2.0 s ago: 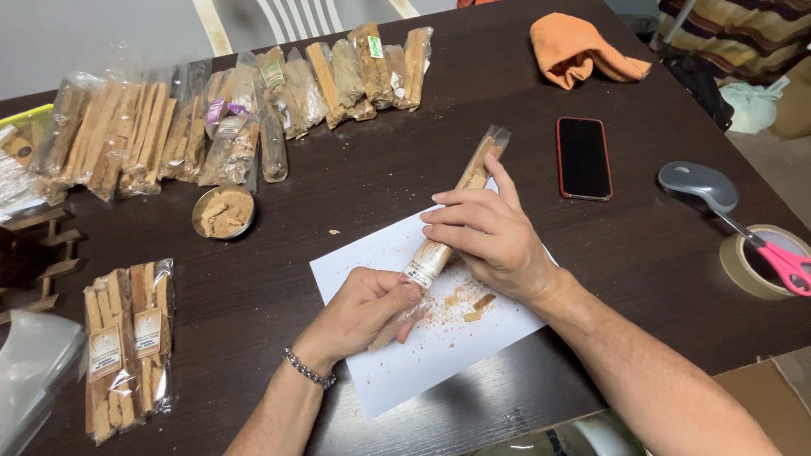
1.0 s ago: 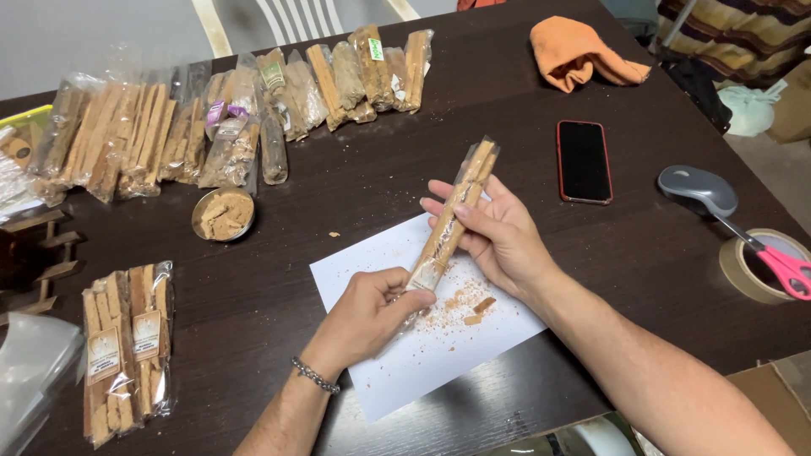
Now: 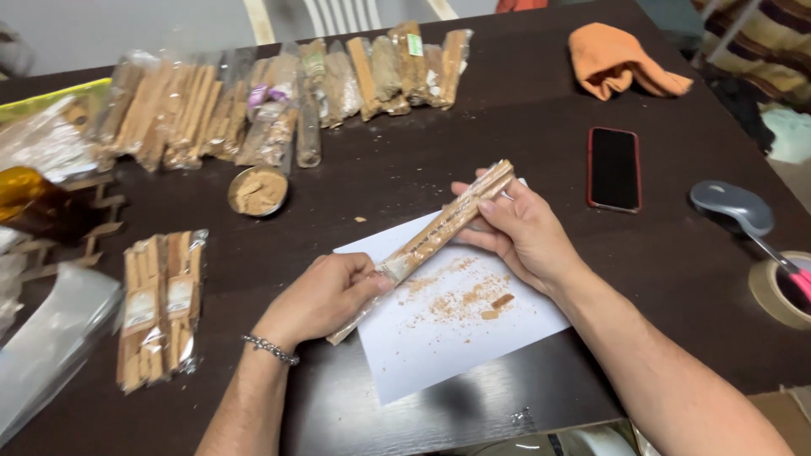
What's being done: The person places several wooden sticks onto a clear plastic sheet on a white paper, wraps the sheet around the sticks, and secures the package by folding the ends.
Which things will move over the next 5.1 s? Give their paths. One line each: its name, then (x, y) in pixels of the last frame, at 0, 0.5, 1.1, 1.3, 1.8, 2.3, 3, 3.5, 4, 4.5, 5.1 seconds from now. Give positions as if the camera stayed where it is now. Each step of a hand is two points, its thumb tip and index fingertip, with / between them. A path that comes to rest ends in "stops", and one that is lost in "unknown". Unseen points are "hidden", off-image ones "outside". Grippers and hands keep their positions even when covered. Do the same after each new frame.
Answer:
plastic-wrapped bundle of wooden sticks: (432, 238) (399, 286) stops
clear plastic sleeve: hidden hidden outside outside (255, 317) (419, 305) (395, 287) (404, 293) (433, 274) (439, 227) (399, 223)
left hand: (381, 284)/(370, 298) (261, 321)/(248, 298) (68, 322)/(76, 289) (69, 301)/(47, 285) (250, 317)/(245, 278) (388, 342)/(389, 341) (278, 294)/(291, 309) (303, 283)/(307, 286) (428, 259)/(393, 226) (364, 269)/(374, 269) (274, 254)/(300, 299)
right hand: (481, 204)/(477, 171) (474, 220)/(478, 199) (505, 183)/(509, 181) (504, 187)/(506, 182) (435, 311)/(442, 195) (470, 270)/(477, 284) (499, 212)/(507, 242) (504, 211)/(525, 246) (412, 250)/(410, 244) (511, 160)/(536, 188) (539, 201)/(542, 211)

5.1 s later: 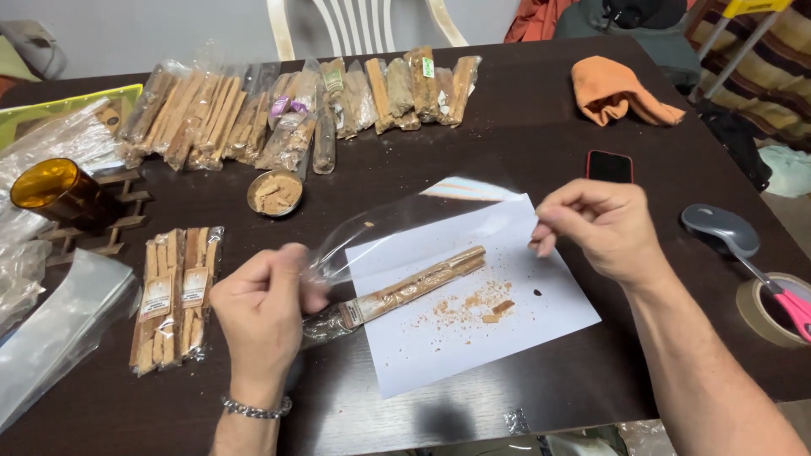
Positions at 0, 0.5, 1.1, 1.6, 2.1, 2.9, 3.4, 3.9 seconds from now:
clear plastic sleeve: (412, 222) (462, 286) (488, 290) (520, 310) (547, 301) (566, 284) (524, 252) (528, 263)
left hand: (296, 246)/(316, 289) (468, 274)/(435, 281) (496, 252)/(465, 210) (488, 277)/(465, 250) (500, 285)/(491, 294) (537, 266)/(516, 267) (517, 252)/(494, 261) (513, 274)/(510, 267)
right hand: (540, 211)/(542, 221) (456, 283)/(438, 207) (479, 305)/(453, 230) (495, 282)/(484, 244) (526, 285)/(514, 239) (518, 307)/(500, 239) (500, 257)/(503, 232) (512, 272)/(504, 256)

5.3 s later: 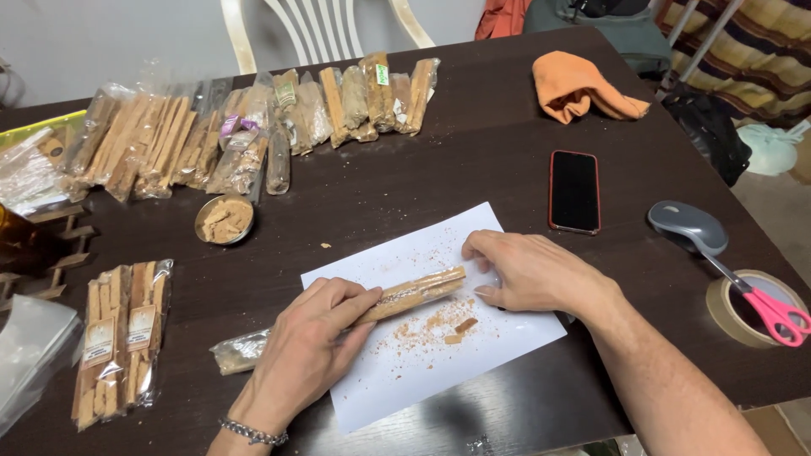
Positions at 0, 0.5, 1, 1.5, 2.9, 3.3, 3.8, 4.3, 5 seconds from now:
plastic-wrapped bundle of wooden sticks: (381, 303) (385, 305) (371, 297) (362, 309) (410, 311) (404, 317) (390, 339) (400, 334) (353, 315)
clear plastic sleeve: (488, 279) (487, 284) (492, 282) (482, 290) (529, 267) (538, 262) (532, 266) (551, 256) (528, 281)
left hand: (371, 322)/(380, 289) (374, 321)/(383, 293) (354, 311)/(361, 287) (355, 324)/(365, 295) (412, 322)/(401, 313) (413, 328)/(401, 317) (408, 339)/(398, 333) (408, 341)/(397, 341) (358, 332)/(347, 320)
right hand: (486, 294)/(471, 262) (484, 300)/(468, 274) (481, 308)/(472, 271) (477, 310)/(467, 281) (438, 327)/(441, 298) (484, 327)/(467, 279) (461, 307)/(464, 303) (509, 313)/(485, 249) (518, 271)/(504, 228)

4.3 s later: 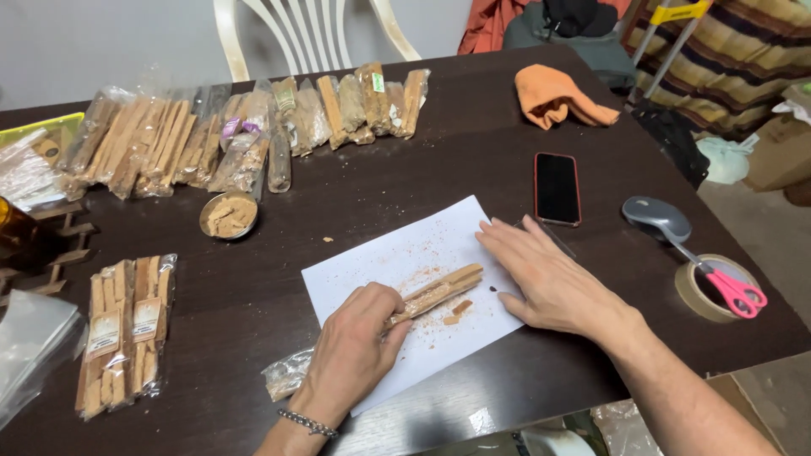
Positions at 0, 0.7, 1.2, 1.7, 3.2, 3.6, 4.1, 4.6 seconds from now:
plastic-wrapped bundle of wooden sticks: (405, 308) (360, 292) (309, 290) (254, 298) (286, 295) (266, 311) (279, 327) (241, 323)
clear plastic sleeve: (539, 241) (517, 267) (532, 238) (467, 322) (459, 312) (459, 323) (481, 350) (455, 325)
left hand: (409, 323)/(398, 322) (362, 313)/(351, 303) (309, 305)/(307, 286) (427, 282)/(426, 241) (273, 313)/(281, 287) (247, 334)/(254, 305) (273, 339)/(286, 314) (243, 348)/(251, 308)
right hand: (501, 296)/(479, 235) (508, 257)/(494, 218) (514, 221)/(531, 206) (418, 302)/(411, 249) (438, 322)/(422, 271) (435, 301)/(415, 251) (442, 330)/(422, 292) (419, 279)/(417, 287)

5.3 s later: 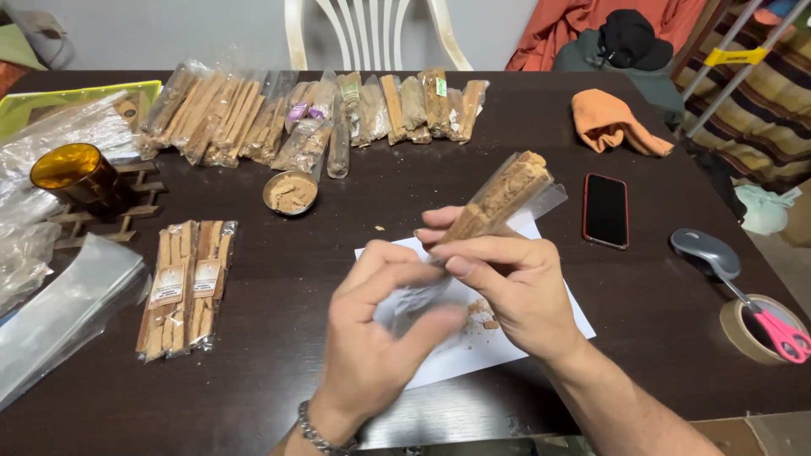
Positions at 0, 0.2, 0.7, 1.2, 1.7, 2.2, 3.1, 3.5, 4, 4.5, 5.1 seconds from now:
plastic-wrapped bundle of wooden sticks: (471, 228) (463, 250) (517, 239) (532, 248) (524, 242) (553, 237) (527, 284) (528, 284) (534, 278) (525, 294) (525, 290)
clear plastic sleeve: (437, 291) (427, 275) (372, 262) (371, 288) (398, 256) (417, 228) (413, 265) (387, 255) (395, 261) (440, 281) (419, 280)
left hand: (461, 311)/(446, 275) (407, 269)/(412, 274) (371, 253)/(373, 257) (392, 277)/(390, 254) (421, 238)/(423, 223) (434, 223)/(425, 183) (416, 272)/(420, 244) (427, 281)/(434, 254) (431, 283)/(451, 265) (432, 286)/(444, 274) (409, 277)/(418, 276)
right hand: (447, 266)/(433, 253) (464, 242)/(444, 225) (513, 247)/(568, 115) (511, 226)/(494, 190) (512, 245)/(493, 214) (530, 237)/(512, 207) (513, 288)/(481, 271) (490, 287)/(461, 268) (490, 282)/(460, 266) (484, 298)/(454, 282) (483, 288)/(458, 282)

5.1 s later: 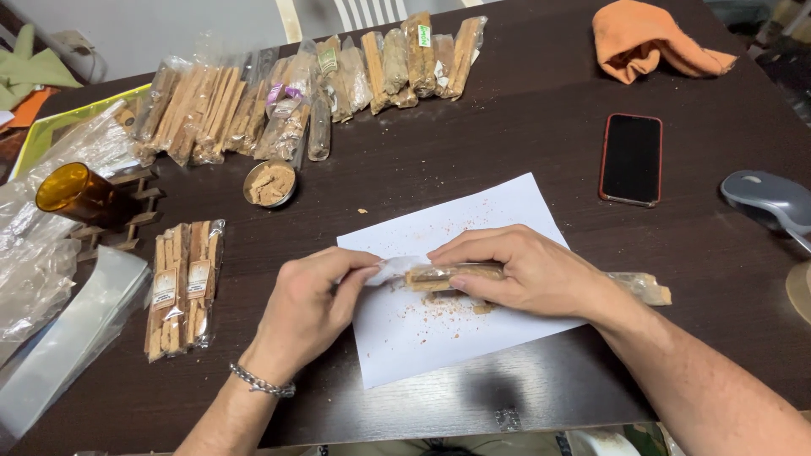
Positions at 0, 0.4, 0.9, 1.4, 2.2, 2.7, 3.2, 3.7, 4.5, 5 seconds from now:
plastic-wrapped bundle of wooden sticks: (498, 275) (499, 266) (502, 292) (515, 290) (511, 292) (508, 295) (510, 296) (515, 294) (499, 276) (506, 276)
clear plastic sleeve: (384, 270) (373, 274) (378, 280) (393, 284) (398, 285) (398, 277) (398, 285) (402, 294) (385, 281) (387, 286)
left hand: (373, 267)/(383, 265) (378, 275)/(365, 243) (391, 282)/(375, 247) (406, 288)/(394, 264) (409, 291)/(395, 271) (379, 274)/(355, 296) (381, 277)/(374, 267) (394, 286)/(402, 260) (385, 293)/(364, 261) (391, 299)/(367, 264)
right hand: (451, 275)/(429, 268) (462, 272)/(435, 260) (461, 304)/(429, 294) (449, 311)/(419, 298) (448, 307)/(420, 292) (446, 315)/(425, 302) (448, 318)/(424, 304) (447, 323)/(422, 311) (457, 272)/(434, 257) (452, 273)/(435, 256)

